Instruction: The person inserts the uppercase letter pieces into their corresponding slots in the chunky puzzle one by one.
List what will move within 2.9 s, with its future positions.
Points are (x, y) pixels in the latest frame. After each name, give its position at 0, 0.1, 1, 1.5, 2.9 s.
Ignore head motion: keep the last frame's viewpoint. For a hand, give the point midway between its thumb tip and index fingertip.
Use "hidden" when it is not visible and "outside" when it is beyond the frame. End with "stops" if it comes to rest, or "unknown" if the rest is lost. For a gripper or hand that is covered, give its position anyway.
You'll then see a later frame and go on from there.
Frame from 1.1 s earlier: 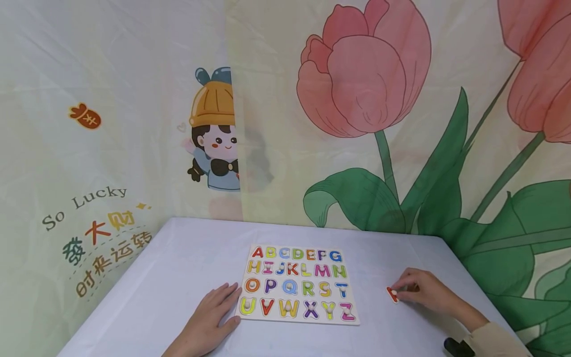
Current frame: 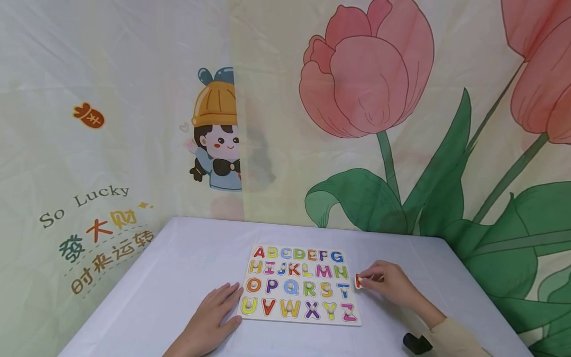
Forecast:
red letter A puzzle piece: (359, 282) (354, 279) (300, 264) (271, 253) (258, 253)
right hand: (359, 282) (354, 280) (298, 265) (270, 254) (255, 251)

